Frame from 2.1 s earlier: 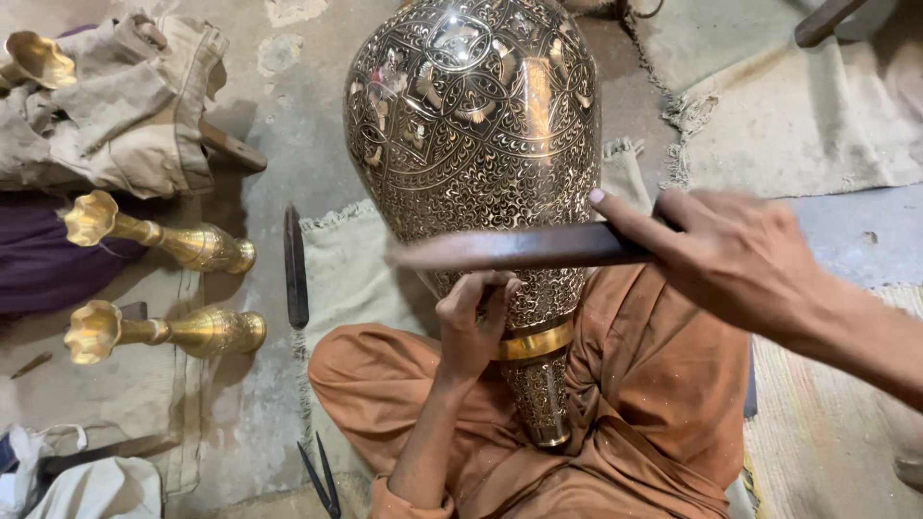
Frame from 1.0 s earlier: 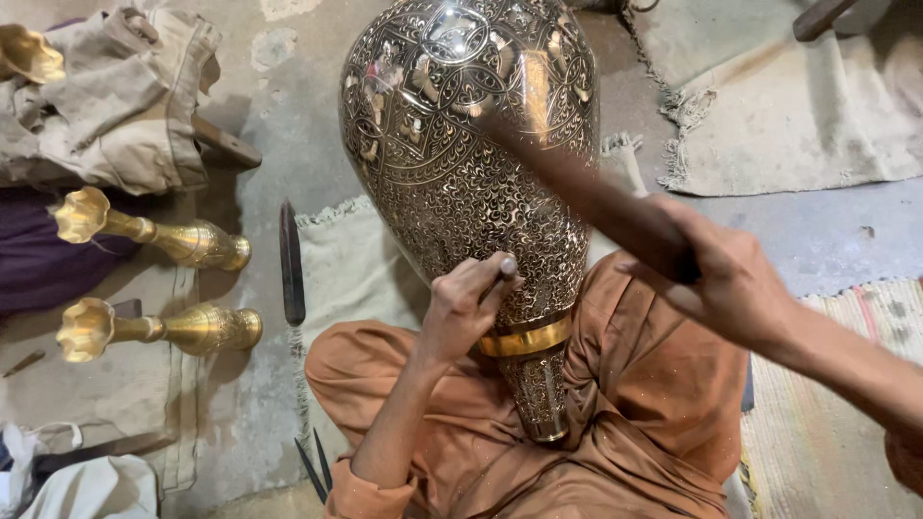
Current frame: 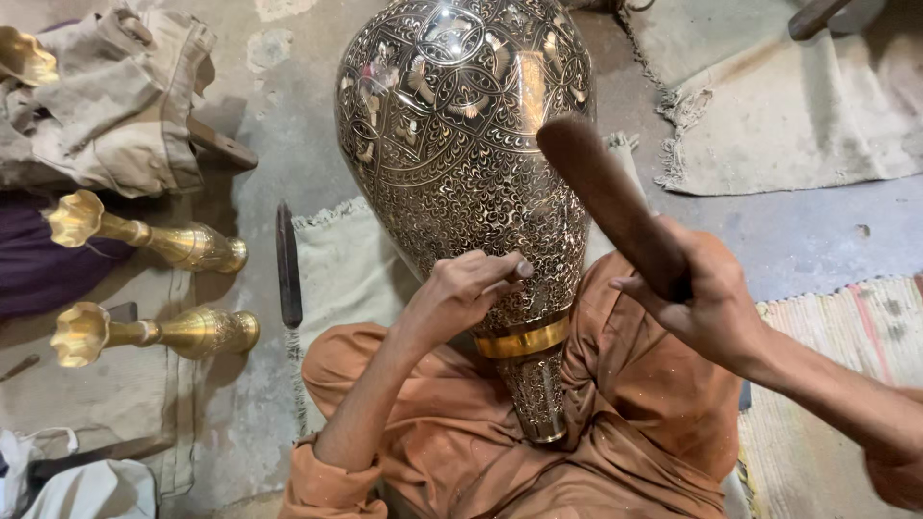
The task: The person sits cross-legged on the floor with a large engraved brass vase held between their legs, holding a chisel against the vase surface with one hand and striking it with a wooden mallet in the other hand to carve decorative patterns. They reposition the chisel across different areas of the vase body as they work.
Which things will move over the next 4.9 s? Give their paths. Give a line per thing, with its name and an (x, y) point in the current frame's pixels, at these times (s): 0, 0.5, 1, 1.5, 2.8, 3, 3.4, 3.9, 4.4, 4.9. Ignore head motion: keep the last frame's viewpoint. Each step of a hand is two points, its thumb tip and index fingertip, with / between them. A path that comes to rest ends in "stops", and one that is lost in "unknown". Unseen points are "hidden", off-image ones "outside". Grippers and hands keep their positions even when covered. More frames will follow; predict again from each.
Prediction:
wooden mallet stick: (616, 211) (609, 248) (556, 258) (496, 285) (623, 246) (738, 222) (576, 267) (564, 264) (670, 220) (574, 272)
small metal chisel: (519, 274) (482, 281) (472, 302) hidden (513, 279) (515, 279) (515, 277) (515, 275) (515, 273) hidden
left hand: (509, 285)/(521, 258) (500, 283)/(486, 275) (504, 291)/(490, 281) (496, 302)/(490, 290) (519, 287)/(522, 265) (521, 289)/(522, 265) (515, 284)/(522, 271) (507, 286)/(525, 273) (501, 288)/(516, 262) (499, 287)/(525, 266)
right hand: (631, 275)/(646, 225) (688, 269)/(684, 214) (688, 244)/(646, 204) (641, 263)/(586, 215) (731, 270)/(728, 222) (696, 277)/(719, 252) (695, 278)/(656, 239) (658, 279)/(648, 242) (647, 284)/(684, 227) (667, 282)/(654, 246)

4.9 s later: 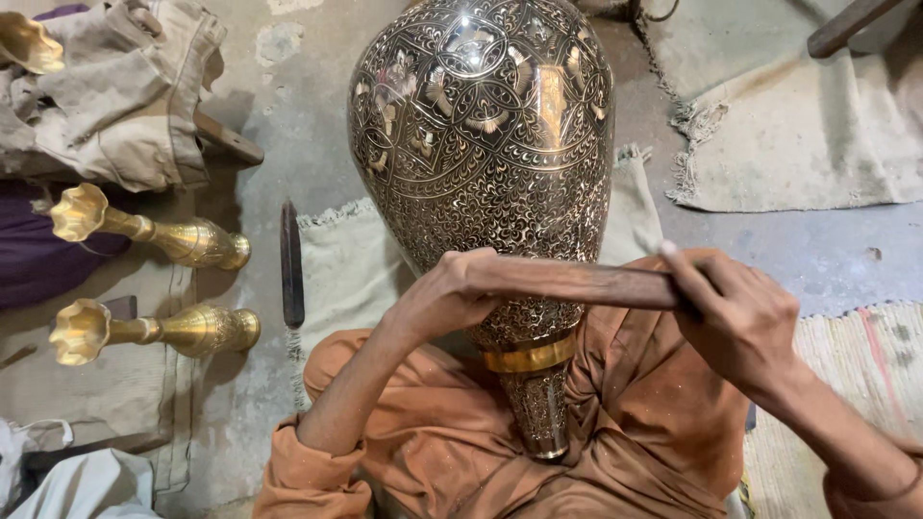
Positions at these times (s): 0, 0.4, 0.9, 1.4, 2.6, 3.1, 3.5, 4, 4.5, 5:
wooden mallet stick: (580, 283) (577, 284) (610, 284) (631, 274) (576, 265) (607, 258) (582, 253) (601, 259) (614, 253) (581, 253)
small metal chisel: hidden hidden hidden (521, 281) (496, 279) (474, 276) (480, 280) (471, 290) (509, 281) (507, 287)
left hand: (503, 295)/(531, 276) (519, 294)/(540, 270) (523, 294)/(540, 279) (503, 272)/(529, 269) (515, 282)/(513, 265) (502, 281)/(493, 268) (503, 281)/(495, 272) (504, 284)/(493, 275) (529, 281)/(517, 264) (529, 281)/(524, 269)
right hand: (673, 297)/(663, 261) (659, 305)/(655, 264) (667, 305)/(692, 270) (675, 323)/(695, 276) (669, 295)/(672, 247) (687, 303)/(697, 247) (673, 290)/(681, 225) (697, 301)/(705, 235) (728, 283)/(710, 226) (712, 268)/(695, 223)

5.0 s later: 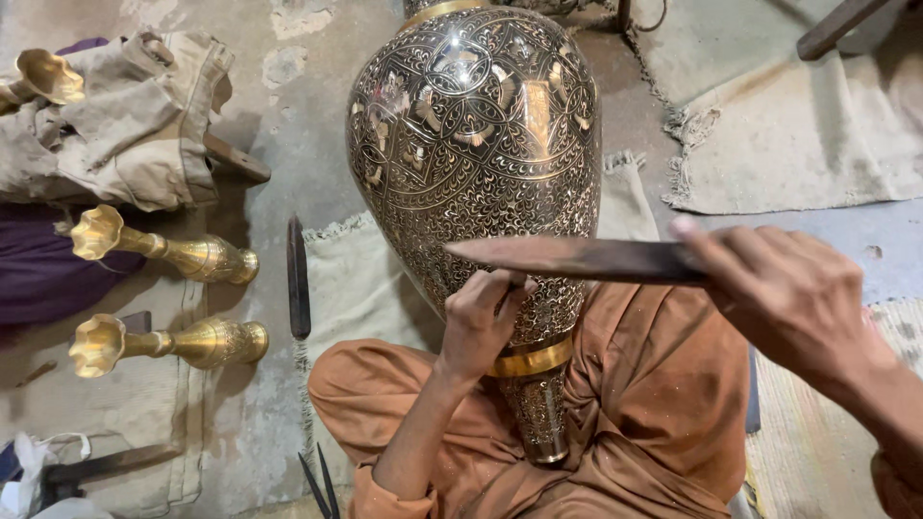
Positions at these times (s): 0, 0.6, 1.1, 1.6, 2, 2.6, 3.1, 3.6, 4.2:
wooden mallet stick: (580, 258) (615, 240) (585, 249) (586, 261) (617, 258) (591, 223) (555, 246) (689, 113) (779, 106)
small metal chisel: (508, 294) (510, 285) (510, 286) (509, 293) (488, 295) (491, 289) (492, 290) (498, 285) (504, 281)
right hand: (710, 270)/(690, 225) (685, 261)/(686, 216) (687, 254)/(680, 206) (694, 275)/(673, 221) (747, 273)/(713, 219) (708, 232)/(708, 170) (682, 232)/(639, 196) (657, 234)/(706, 201) (656, 233)/(691, 208)

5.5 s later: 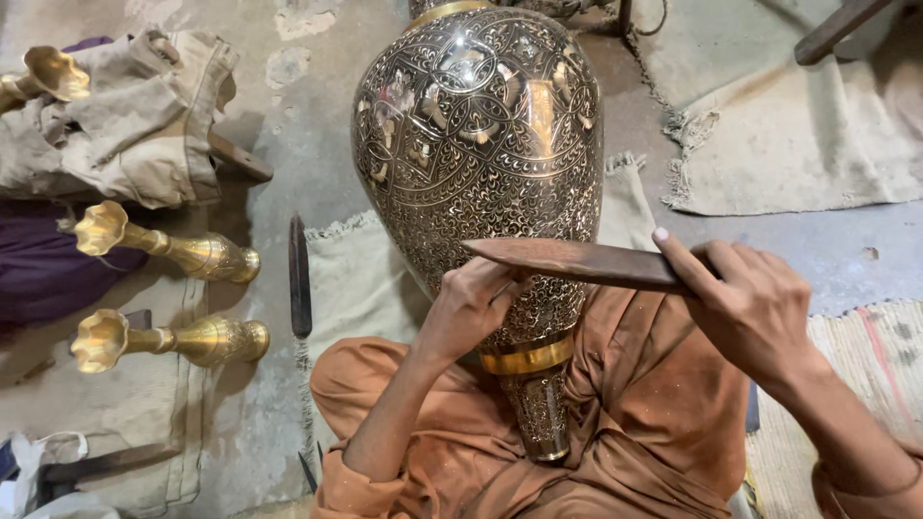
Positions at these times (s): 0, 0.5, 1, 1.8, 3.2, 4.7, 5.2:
wooden mallet stick: (591, 264) (659, 260) (744, 201) (615, 251) (727, 192) (612, 233) (588, 253)
small metal chisel: (511, 281) (521, 264) (526, 271) (527, 268) (530, 257) (531, 259) (518, 269)
left hand: (524, 280)/(526, 263) (526, 280)/(533, 252) (517, 284)/(533, 257) (522, 283)/(540, 253) (523, 277)/(541, 246) (522, 275)/(541, 245) (522, 275)/(543, 257)
right hand: (679, 274)/(659, 235) (708, 301)/(727, 254) (693, 262)/(743, 253) (671, 264)/(700, 222) (701, 253)/(753, 216) (654, 267)/(683, 208) (672, 273)/(667, 238)

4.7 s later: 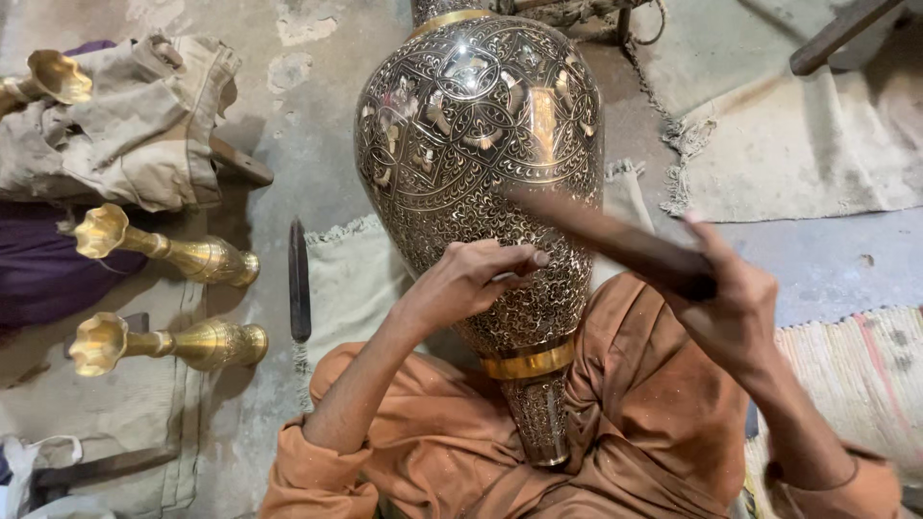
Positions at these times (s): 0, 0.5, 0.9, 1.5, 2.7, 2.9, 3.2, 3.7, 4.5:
wooden mallet stick: (611, 238) (588, 258) (683, 228) (619, 267) (675, 271) (667, 270) (680, 247) (599, 266) (598, 268)
right hand: (652, 272)/(682, 214) (670, 279)/(666, 244) (663, 268)/(728, 224) (663, 302)/(684, 260) (665, 342)/(685, 315) (670, 337)/(695, 292) (697, 288)/(744, 242) (677, 287)/(666, 255) (665, 292)/(664, 253)

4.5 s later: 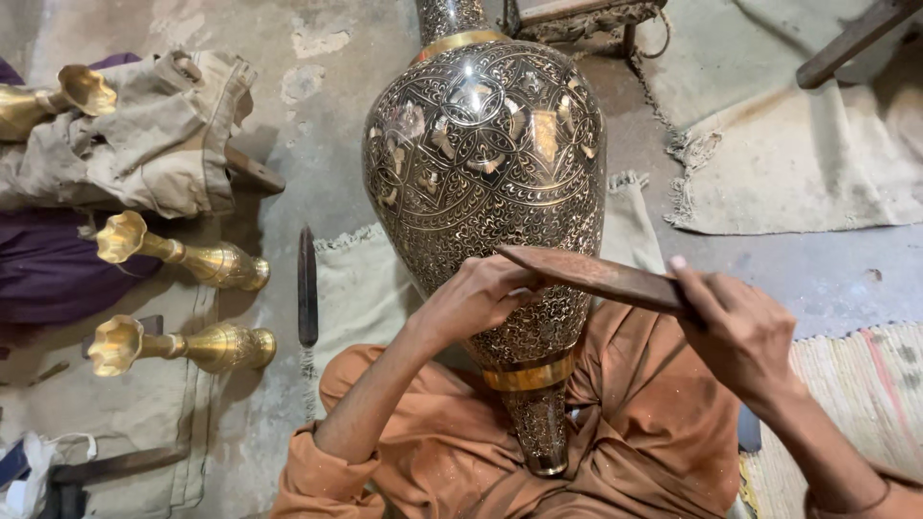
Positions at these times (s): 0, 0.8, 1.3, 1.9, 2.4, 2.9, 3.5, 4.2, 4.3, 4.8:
wooden mallet stick: (603, 278) (650, 272) (676, 248) (637, 252) (582, 280) (598, 280) (619, 266) (575, 268) (577, 262) (567, 277)
small metal chisel: (531, 290) (508, 295) (522, 300) (522, 301) (521, 306) (520, 305) (513, 305) (510, 306) stops
left hand: (541, 291)/(555, 272) (534, 296)/(523, 274) (539, 301)/(528, 292) (538, 301)/(529, 286) (540, 298)/(537, 292) (536, 301)/(534, 293) (537, 294)/(533, 287) (533, 294)/(523, 288) (532, 291)/(521, 288) (532, 295)/(528, 282)
right hand: (670, 303)/(669, 264) (740, 305)/(725, 261) (738, 280)/(752, 237) (709, 280)/(737, 221) (682, 287)/(660, 247) (706, 285)/(666, 253) (744, 269)/(702, 235) (703, 266)/(651, 233) (690, 269)/(691, 210) (693, 268)/(646, 246)

